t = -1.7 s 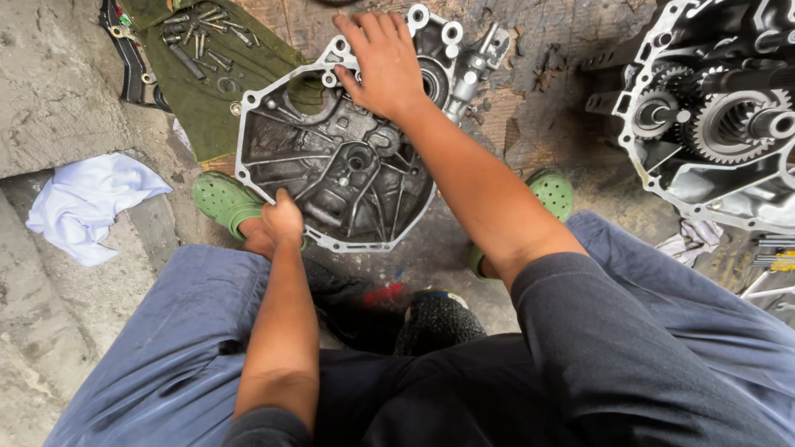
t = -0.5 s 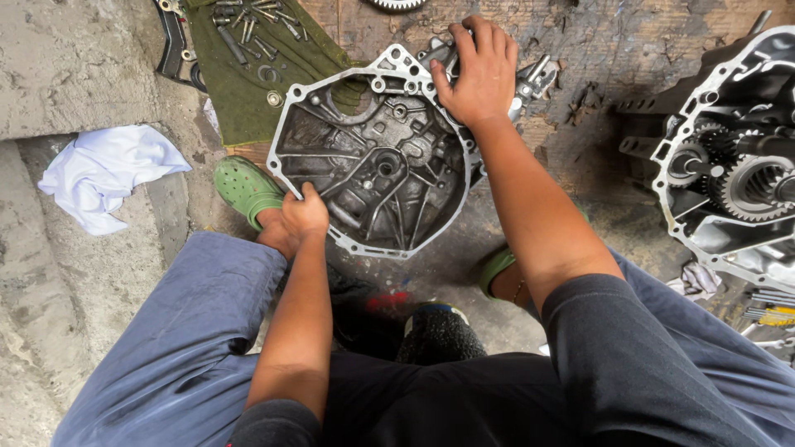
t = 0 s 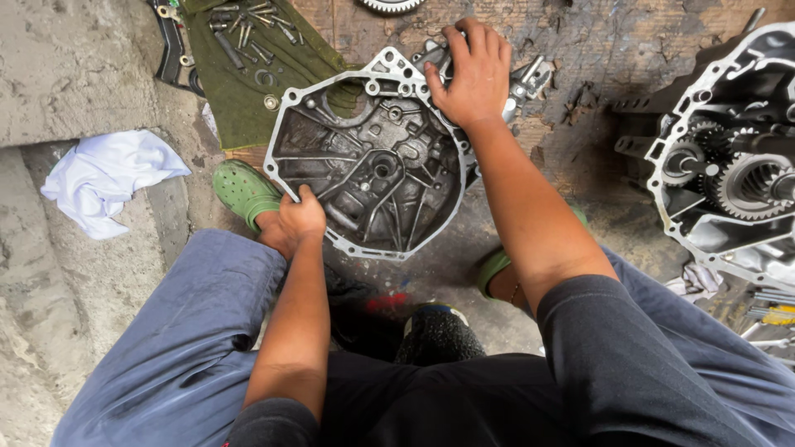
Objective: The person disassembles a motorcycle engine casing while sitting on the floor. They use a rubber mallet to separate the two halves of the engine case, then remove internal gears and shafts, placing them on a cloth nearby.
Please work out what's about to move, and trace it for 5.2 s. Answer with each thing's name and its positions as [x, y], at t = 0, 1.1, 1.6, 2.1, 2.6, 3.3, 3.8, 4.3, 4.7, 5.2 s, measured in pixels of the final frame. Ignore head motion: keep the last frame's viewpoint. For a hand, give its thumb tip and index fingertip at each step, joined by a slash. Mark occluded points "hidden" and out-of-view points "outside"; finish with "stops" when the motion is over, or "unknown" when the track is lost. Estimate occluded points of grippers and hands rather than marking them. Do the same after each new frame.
aluminum transmission bell housing: [383, 151] [382, 153] [388, 133] [383, 137] stops
left hand: [303, 182]/[298, 187] [301, 180]/[294, 187] [312, 164]/[303, 174] [378, 170]/[362, 155] [376, 186]/[380, 164] [366, 165]/[360, 162] [390, 194]/[376, 190] [376, 191]/[366, 175] [400, 193]/[387, 187] [372, 192]/[363, 174]
right hand: [431, 66]/[448, 30] [427, 69]/[445, 32] [577, 98]/[585, 7] unknown

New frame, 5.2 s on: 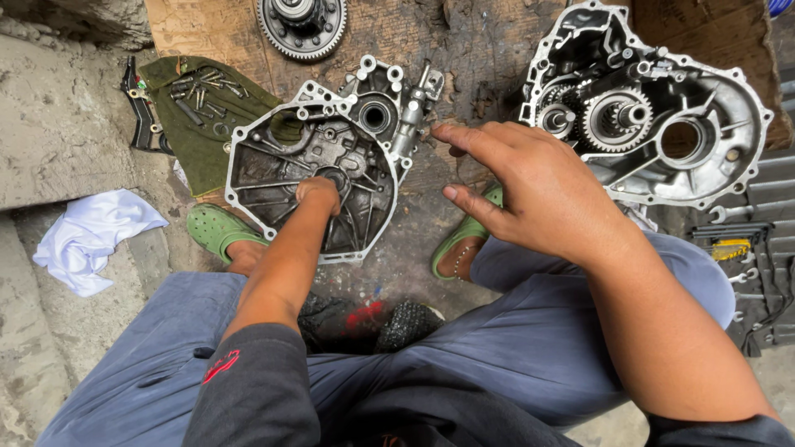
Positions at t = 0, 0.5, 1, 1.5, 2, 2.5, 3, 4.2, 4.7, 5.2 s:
aluminum transmission bell housing: [328, 163] [328, 163] [322, 165] [324, 163] [328, 159] [380, 139] [350, 163] [258, 174] [216, 150] [205, 150]
left hand: [331, 217]/[321, 204] [352, 209]/[334, 204] [362, 257]/[340, 233] [346, 249]/[348, 236] [353, 241]/[353, 240] [470, 183]/[459, 181] [408, 246]/[395, 235] [202, 172]/[144, 163] [82, 63]/[52, 109] [66, 66]/[30, 116]
right hand: [450, 193]/[438, 128] [441, 188]/[429, 125] [403, 125]/[403, 102] [402, 190]/[372, 201] [420, 181]/[380, 188] [476, 157]/[438, 145] [448, 131]/[412, 124] [319, 108]/[286, 117] [296, 160]/[293, 159] [252, 155]/[241, 134]

